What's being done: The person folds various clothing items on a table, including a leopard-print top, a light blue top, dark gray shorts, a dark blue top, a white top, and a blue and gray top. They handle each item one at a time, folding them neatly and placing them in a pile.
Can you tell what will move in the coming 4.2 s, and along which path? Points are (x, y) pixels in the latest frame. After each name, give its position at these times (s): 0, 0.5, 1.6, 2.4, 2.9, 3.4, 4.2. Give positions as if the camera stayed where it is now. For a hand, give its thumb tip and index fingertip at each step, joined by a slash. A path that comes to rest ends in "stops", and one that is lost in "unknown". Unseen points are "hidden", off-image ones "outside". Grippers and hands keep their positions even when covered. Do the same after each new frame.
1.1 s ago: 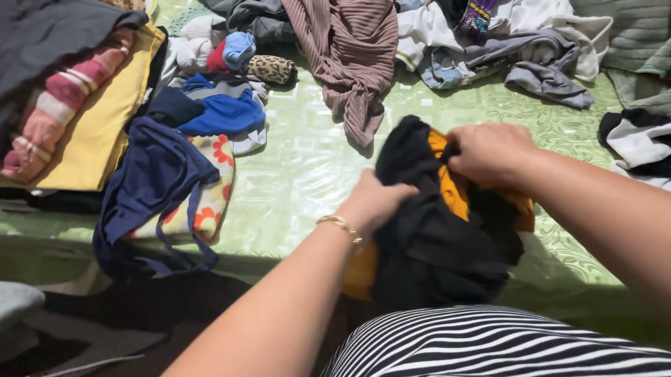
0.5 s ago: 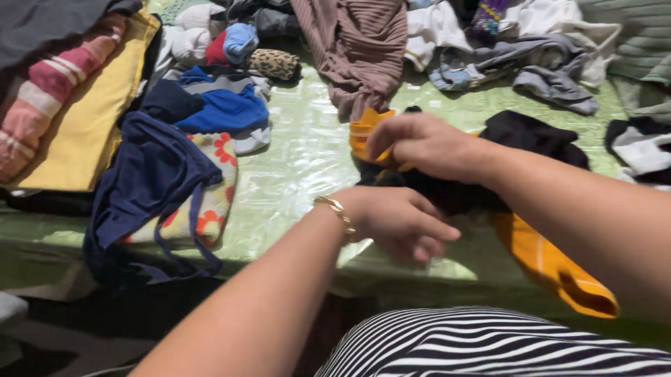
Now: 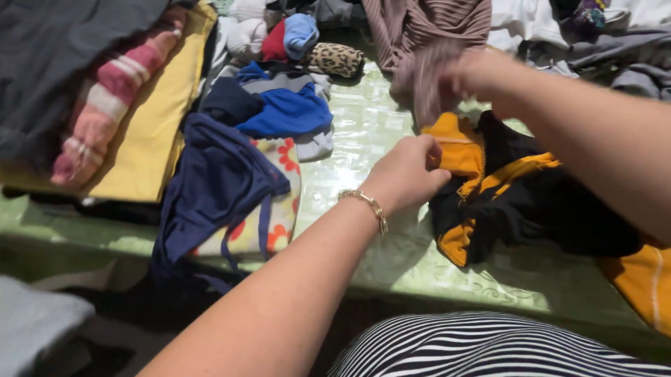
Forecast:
black shirt with orange sleeves: (524, 199) (539, 214) (500, 133) (485, 122) (470, 128) (488, 123) (470, 140)
mauve ribbed garment: (432, 37) (400, 25) stops
left hand: (449, 175)/(436, 153) (435, 189)/(459, 174) (302, 67)/(306, 86) (546, 234)/(557, 187) (415, 159)/(434, 150) (541, 228)/(587, 161) (283, 130)/(322, 102)
right hand: (460, 112)/(446, 88) (537, 146)/(541, 135) (650, 146)/(612, 159) (596, 169)/(596, 130) (651, 145)/(641, 141) (564, 181)/(549, 172) (569, 157)/(566, 136)

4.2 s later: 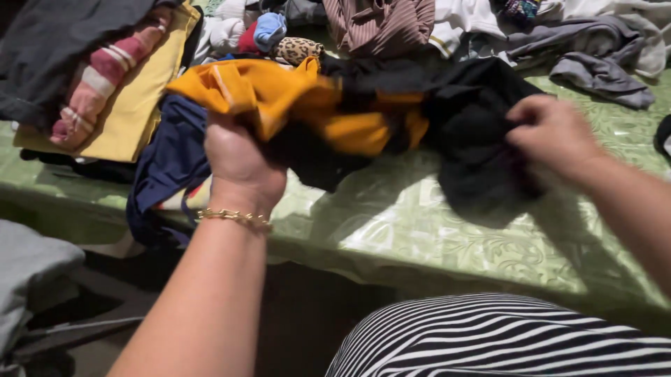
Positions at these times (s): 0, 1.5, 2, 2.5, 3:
black shirt with orange sleeves: (398, 110) (449, 125) (439, 133) (412, 145) (440, 144)
left hand: (219, 83)/(252, 66) (340, 138)/(325, 135) (294, 103)/(279, 87) (301, 181)/(304, 177) (399, 225)/(408, 210)
right hand: (516, 136)/(515, 117) (463, 143)/(482, 108) (357, 189)/(350, 174) (491, 188)/(503, 152) (624, 215)/(643, 227)

